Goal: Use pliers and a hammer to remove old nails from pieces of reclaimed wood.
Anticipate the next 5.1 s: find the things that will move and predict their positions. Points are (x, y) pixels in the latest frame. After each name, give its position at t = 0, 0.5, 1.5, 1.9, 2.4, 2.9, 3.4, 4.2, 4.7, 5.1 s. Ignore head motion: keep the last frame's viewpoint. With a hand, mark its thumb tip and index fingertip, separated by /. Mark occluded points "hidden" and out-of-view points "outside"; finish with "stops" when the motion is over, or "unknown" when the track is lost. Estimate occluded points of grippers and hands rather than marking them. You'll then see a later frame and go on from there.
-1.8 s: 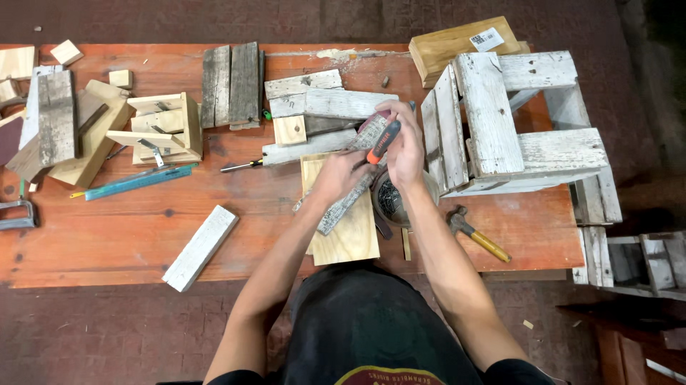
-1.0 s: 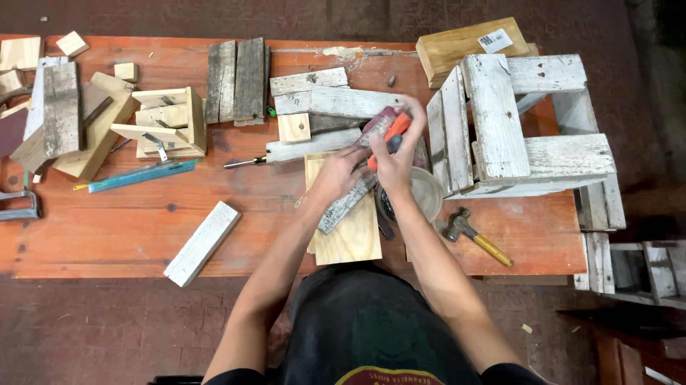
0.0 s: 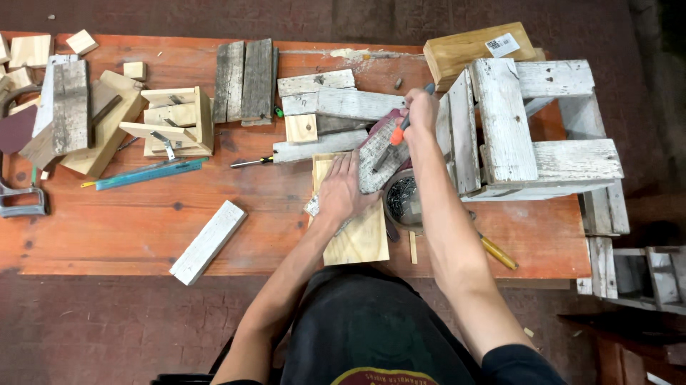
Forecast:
orange and gray pliers: (401, 130) (397, 127) (374, 146) (406, 139) (398, 143) (400, 141) (400, 136) (396, 147) (394, 149) (395, 139)
left hand: (382, 196)/(356, 153) (383, 198)/(355, 155) (364, 191)/(354, 159) (385, 195)/(353, 153) (385, 193)/(353, 152) (384, 193)/(353, 153) (384, 194)/(352, 154) (384, 195)/(351, 153) (385, 195)/(352, 153) (382, 201)/(347, 154)
right hand: (406, 97)/(411, 97) (394, 96)/(400, 97) (385, 141)/(389, 142) (406, 119)/(423, 96) (396, 132)/(411, 110) (402, 124)/(425, 104) (409, 107)/(423, 109) (399, 139)/(423, 130) (398, 142)/(419, 133) (386, 131)/(400, 135)

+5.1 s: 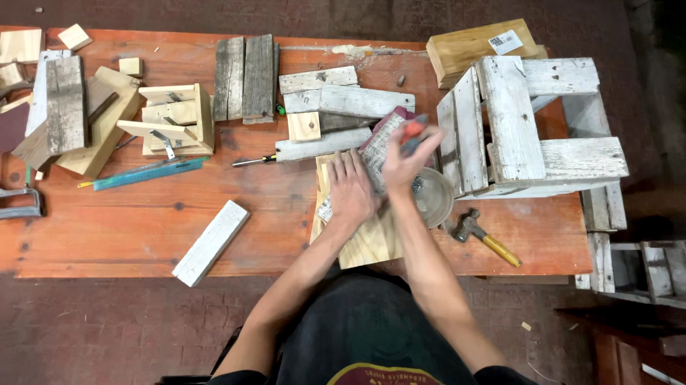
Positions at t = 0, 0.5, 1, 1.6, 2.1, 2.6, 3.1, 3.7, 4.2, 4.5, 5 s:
orange and gray pliers: (407, 136) (414, 130) (404, 133) (478, 66) (433, 124) (441, 125) (428, 142) (396, 140) (391, 137) (389, 143) (438, 122)
left hand: (391, 198)/(354, 151) (395, 194)/(361, 156) (393, 191)/(359, 153) (398, 189)/(358, 149) (392, 163)/(397, 160) (367, 159)/(371, 160) (332, 167)/(332, 159) (389, 199)/(357, 158) (387, 200)/(356, 159) (388, 200)/(357, 159) (389, 192)/(355, 153)
right hand: (398, 128)/(413, 132) (417, 108)/(426, 105) (405, 109)/(427, 96) (489, 27)/(496, 34) (442, 91)/(443, 92) (460, 104)/(459, 97) (429, 134)/(444, 116) (390, 142)/(396, 135) (384, 134)/(390, 126) (381, 142)/(386, 138) (451, 92)/(471, 88)

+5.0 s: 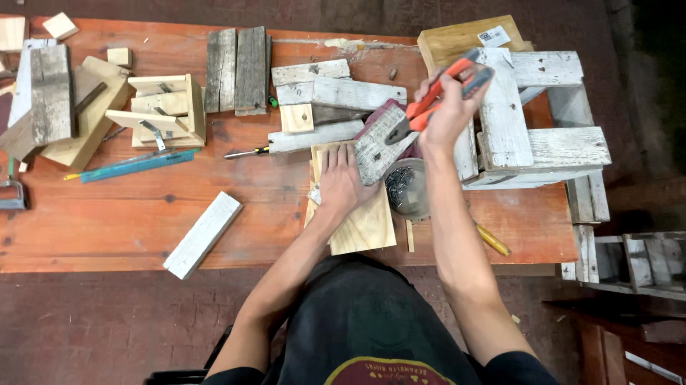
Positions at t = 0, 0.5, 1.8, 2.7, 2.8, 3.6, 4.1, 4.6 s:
orange and gray pliers: (429, 108) (473, 134) (458, 138) (466, 180) (468, 178) (430, 184) (449, 146) (402, 142)
weathered white plank with dark stripe: (363, 164) (371, 131) (380, 169) (404, 163) (398, 162) (388, 157) (366, 173) (364, 172)
left hand: (382, 181)/(347, 143) (353, 140)/(371, 143) (381, 172)/(378, 157) (398, 151)/(401, 153) (390, 151)/(392, 155) (385, 147)/(366, 143) (363, 161)/(352, 144) (391, 195)/(348, 155)
right hand: (441, 78)/(460, 73) (498, 110)/(511, 98) (476, 113)/(486, 103) (482, 156)/(486, 149) (481, 155)/(485, 147) (427, 151)/(422, 155) (477, 120)/(462, 115) (407, 132)/(400, 118)

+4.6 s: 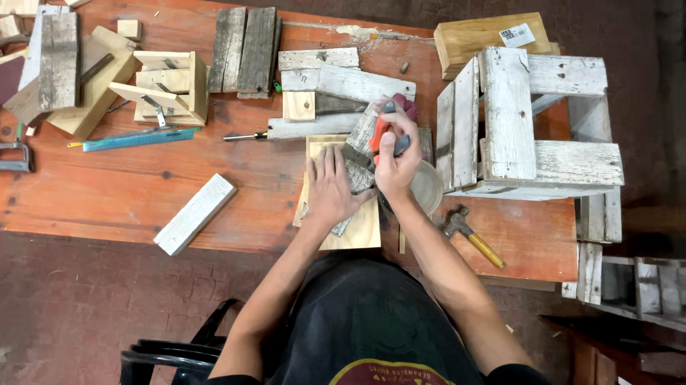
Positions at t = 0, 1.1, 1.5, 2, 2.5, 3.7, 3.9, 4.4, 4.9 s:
orange and gray pliers: (384, 141) (356, 164) (401, 146) (399, 134) (364, 143) (448, 150) (445, 150) (381, 142) (370, 149)
left hand: (377, 194)/(339, 148) (361, 189)/(339, 150) (374, 191)/(338, 148) (374, 192)/(338, 150) (371, 193)/(338, 149) (357, 184)/(347, 183) (349, 191)/(352, 183) (339, 187)/(331, 145) (366, 195)/(345, 140)
right hand: (389, 131)/(385, 115) (340, 158)/(343, 140) (446, 117)/(409, 118) (434, 108)/(419, 106) (370, 134)/(357, 128) (529, 123)/(491, 122) (522, 120)/(482, 120) (413, 110)/(393, 113) (387, 125)/(373, 122)

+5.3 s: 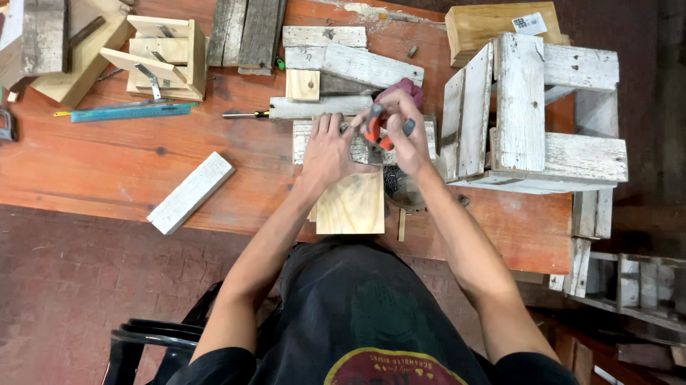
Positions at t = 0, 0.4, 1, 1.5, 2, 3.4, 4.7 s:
orange and gray pliers: (382, 133) (381, 126) (404, 116) (404, 113) (408, 131) (395, 139) (333, 156)
left hand: (376, 177)/(357, 126) (372, 174)/(358, 122) (384, 156)/(359, 111) (406, 142)/(409, 96) (367, 173)/(358, 117) (364, 170)/(362, 130) (328, 150)/(315, 145)
right hand: (388, 112)/(365, 104) (388, 95)/(368, 109) (456, 87)/(437, 116) (413, 89)/(395, 98) (429, 114)/(405, 115) (382, 127)/(378, 134) (306, 168)/(317, 158)

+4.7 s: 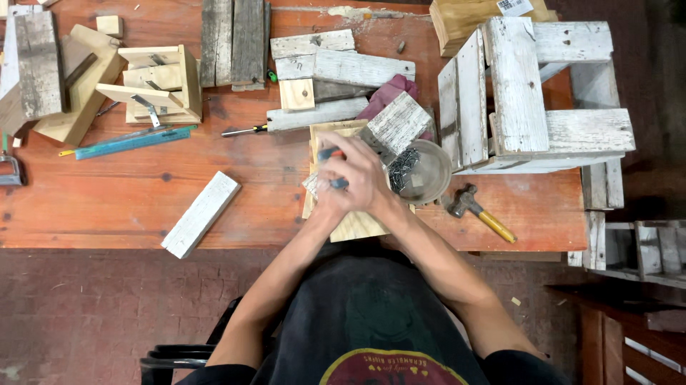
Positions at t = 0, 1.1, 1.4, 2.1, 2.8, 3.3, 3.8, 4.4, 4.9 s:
orange and gray pliers: (338, 167) (409, 130) (389, 135) (387, 129) (400, 118) (411, 114) (389, 131) (386, 141) (405, 121)
left hand: (331, 160)/(318, 156) (379, 180)/(356, 139) (376, 183)/(357, 140) (377, 183)/(356, 141) (381, 180)/(357, 139) (379, 181)/(357, 139) (376, 187)/(360, 143) (376, 186)/(358, 142) (381, 180)/(358, 139)
right hand: (313, 182)/(322, 170) (446, 104)/(418, 107) (410, 114)/(382, 113) (380, 126)/(370, 130) (437, 64)/(401, 101) (457, 69)/(424, 81) (403, 99)/(373, 109) (392, 129)/(368, 134) (454, 68)/(423, 104)

